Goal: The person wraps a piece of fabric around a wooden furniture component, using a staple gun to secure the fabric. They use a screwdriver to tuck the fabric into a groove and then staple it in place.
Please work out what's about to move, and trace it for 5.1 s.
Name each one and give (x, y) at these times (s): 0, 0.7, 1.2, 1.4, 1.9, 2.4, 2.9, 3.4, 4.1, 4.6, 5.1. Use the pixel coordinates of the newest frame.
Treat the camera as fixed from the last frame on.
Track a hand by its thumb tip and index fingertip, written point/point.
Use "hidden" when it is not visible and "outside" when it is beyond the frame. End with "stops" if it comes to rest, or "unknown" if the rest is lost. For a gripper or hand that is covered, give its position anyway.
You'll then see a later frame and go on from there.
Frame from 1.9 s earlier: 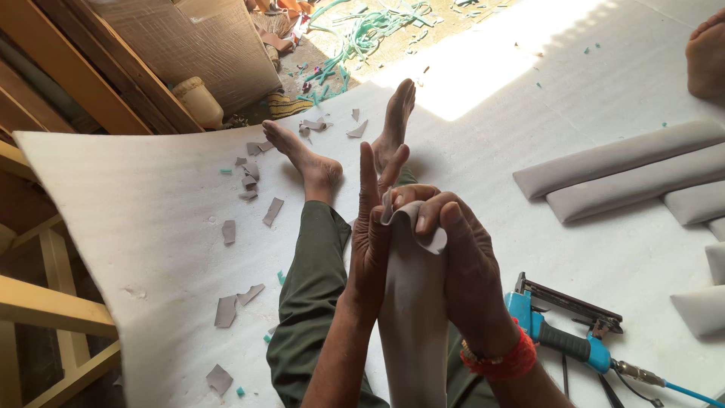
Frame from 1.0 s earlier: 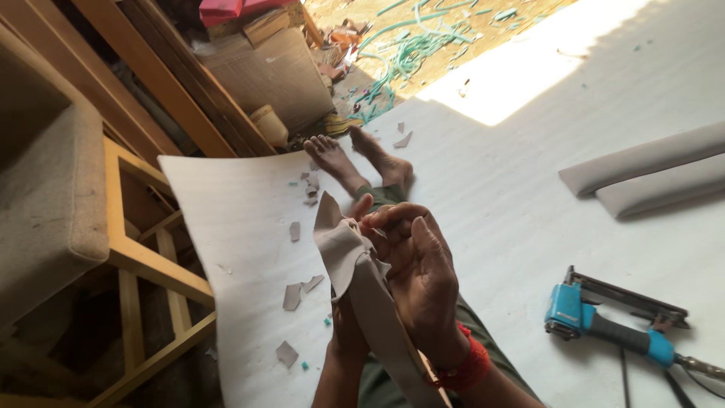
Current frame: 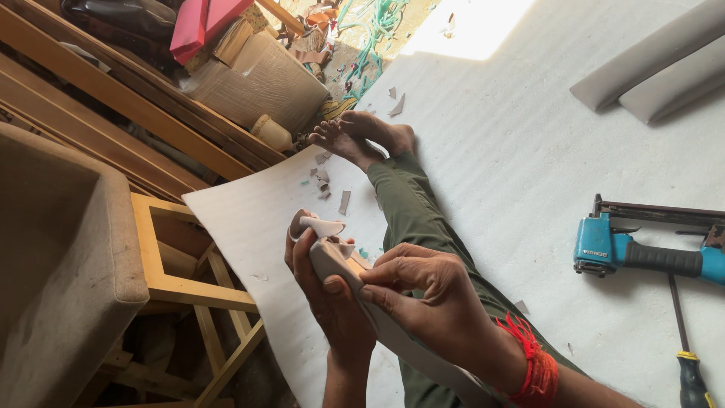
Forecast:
wooden slat wrapped in grey fabric: (397, 331) (397, 334) (384, 327) (376, 321) (385, 310) (390, 311) (394, 311) (391, 294) (385, 295) (394, 304) (377, 293)
left hand: (323, 281)/(309, 231) (334, 273)/(313, 231) (325, 287)/(304, 224) (275, 257)/(275, 182) (355, 223)/(302, 175) (364, 226)/(307, 195) (365, 222)/(311, 196) (337, 242)/(348, 208) (326, 196)/(315, 163) (357, 231)/(311, 205) (343, 267)/(309, 232)
right hand: (366, 294)/(359, 281) (369, 298)/(366, 290) (374, 279)/(379, 292) (378, 278)/(385, 289) (392, 241)/(377, 249) (385, 233)/(368, 239) (384, 227)/(369, 237) (386, 216)/(373, 226) (386, 224)/(372, 230) (374, 228)/(363, 236) (355, 249)/(347, 258)

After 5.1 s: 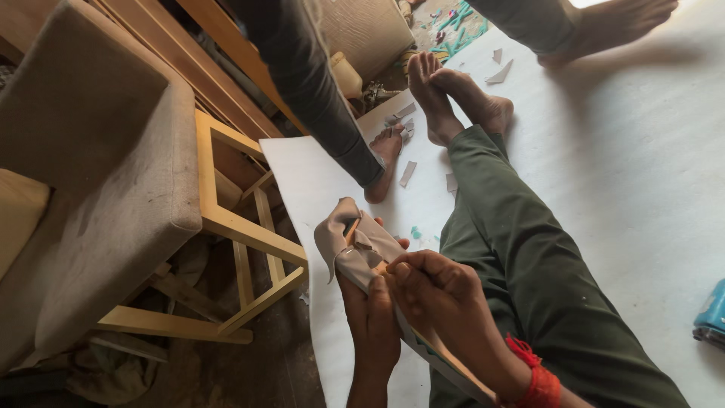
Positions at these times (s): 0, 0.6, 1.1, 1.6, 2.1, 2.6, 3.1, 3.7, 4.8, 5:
wooden slat wrapped in grey fabric: (413, 323) (431, 322) (425, 323) (425, 330) (427, 321) (396, 318) (386, 323) (401, 341) (400, 334) (400, 330)
blue pneumatic staple gun: (714, 315) (714, 315) (714, 315) (714, 315) (714, 315) (695, 305) (681, 261) (487, 304) (465, 296) (457, 287)
left hand: (384, 284)/(354, 231) (379, 281)/(364, 240) (375, 279)/(371, 249) (378, 283)/(367, 247) (380, 286)/(366, 249) (358, 295)/(338, 244) (353, 298)/(332, 245) (364, 287)/(352, 249) (380, 282)/(324, 237) (381, 283)/(328, 241)
right hand: (400, 266)/(389, 272) (378, 270)/(368, 262) (365, 282)/(376, 284) (370, 282)/(370, 264) (379, 262)/(377, 248) (369, 109)/(373, 90) (377, 136)/(384, 107) (458, 326)/(413, 264) (460, 300)/(421, 253) (463, 292)/(420, 246)

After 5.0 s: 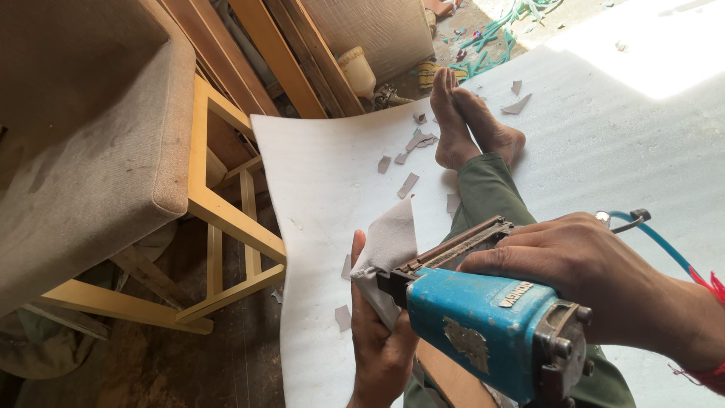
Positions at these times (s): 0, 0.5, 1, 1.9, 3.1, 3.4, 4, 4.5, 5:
wooden slat wrapped in grey fabric: (426, 354) (434, 338) (455, 332) (448, 309) (531, 310) (599, 310) (524, 371) (540, 401) (536, 390)
blue pneumatic staple gun: (481, 314) (549, 287) (695, 309) (682, 315) stops
left hand: (416, 301)/(356, 241) (424, 311)/(369, 241) (473, 336)/(392, 272) (487, 361)/(467, 292) (543, 308)/(505, 220) (576, 378)/(539, 268) outside/(519, 320) outside/(524, 358) outside/(547, 373)
right hand: (498, 325)/(462, 269) (543, 325)/(514, 247) (654, 328)/(675, 285) (524, 352)/(472, 341) (582, 336)/(549, 296) (638, 309)/(580, 275) (523, 370)/(514, 340) outside (581, 360)/(574, 339)

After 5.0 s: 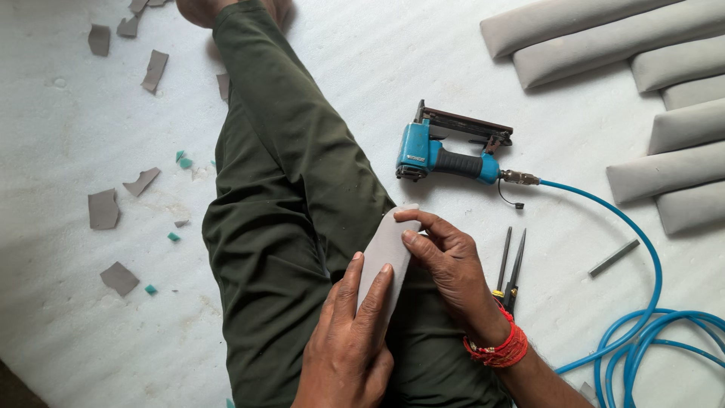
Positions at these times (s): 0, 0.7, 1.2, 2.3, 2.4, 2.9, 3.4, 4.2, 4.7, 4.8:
wooden slat wrapped in grey fabric: (379, 283) (370, 303) (339, 323) (365, 300) (360, 297) (370, 293) (382, 309) (369, 315) stops
black and yellow screwdriver: (500, 286) (500, 286) (500, 286) (500, 286) (500, 286) (500, 286) (515, 300) (487, 280) (484, 267) (488, 274)
black tailor scissors: (512, 289) (512, 289) (512, 289) (525, 306) (528, 300) (537, 310) (566, 313) stops
left hand: (376, 340)/(385, 266) (377, 358)/(355, 262) (323, 321)/(341, 284) (380, 217)/(379, 208) (373, 214)/(371, 206) (371, 212)/(374, 200) (396, 222)/(389, 218) (395, 236)/(387, 229) (398, 225)/(385, 230) (399, 222)/(386, 230)
right hand: (408, 236)/(397, 217) (403, 293)/(386, 291) (442, 269)/(437, 260) (512, 316)/(529, 292) (520, 319)/(535, 294) (531, 333)/(544, 303) (503, 348)/(518, 319) (541, 359)/(525, 321) (545, 356)/(522, 317) (548, 361)/(527, 318)

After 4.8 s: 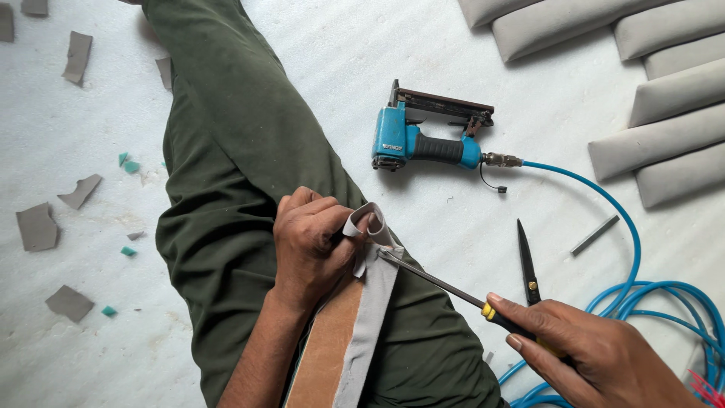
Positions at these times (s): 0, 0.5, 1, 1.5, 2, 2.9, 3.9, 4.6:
black and yellow screwdriver: (480, 307) (479, 301) (484, 289) (483, 284) (474, 274) (501, 285) (511, 271) (501, 263)
right hand: (520, 344)/(501, 301) (503, 335)/(489, 294) (523, 340)/(493, 289) (532, 349)/(504, 298) (524, 344)/(492, 291) (502, 334)/(482, 289) (506, 335)/(472, 281) (503, 337)/(474, 286)

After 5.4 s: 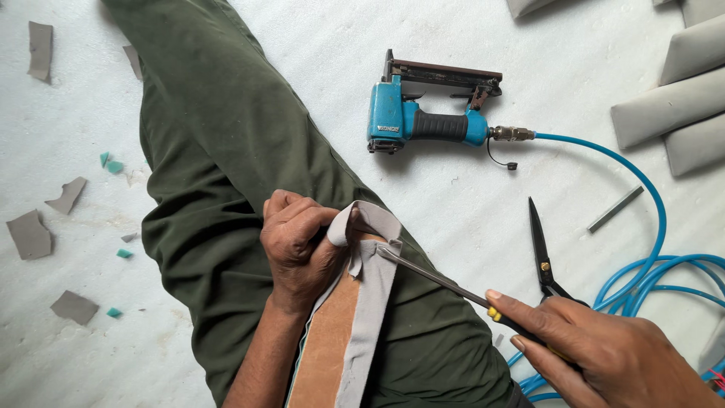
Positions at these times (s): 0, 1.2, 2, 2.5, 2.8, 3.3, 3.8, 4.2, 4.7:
wooden slat wrapped in grey fabric: (342, 323) (336, 311) (340, 313) (339, 318) (341, 310) (341, 304) (342, 311) (348, 310) (346, 315)
black and yellow screwdriver: (485, 305) (463, 301) (461, 300) (464, 303) (460, 307) (493, 308) (493, 311) (494, 321) (497, 314)
left hand: (362, 222)/(344, 224) (348, 205)/(339, 217) (351, 208)/(338, 219) (352, 212)/(336, 219) (357, 214)/(339, 220) (361, 219)/(345, 221) (357, 247)/(349, 234) (348, 249)/(344, 232) (346, 240)/(342, 234)
right hand: (529, 346)/(500, 295) (487, 340)/(464, 284) (492, 350)/(472, 296) (493, 342)/(466, 287) (499, 346)/(474, 292) (532, 344)/(512, 302) (530, 349)/(504, 302) (539, 362)/(509, 310) (537, 348)/(508, 299)

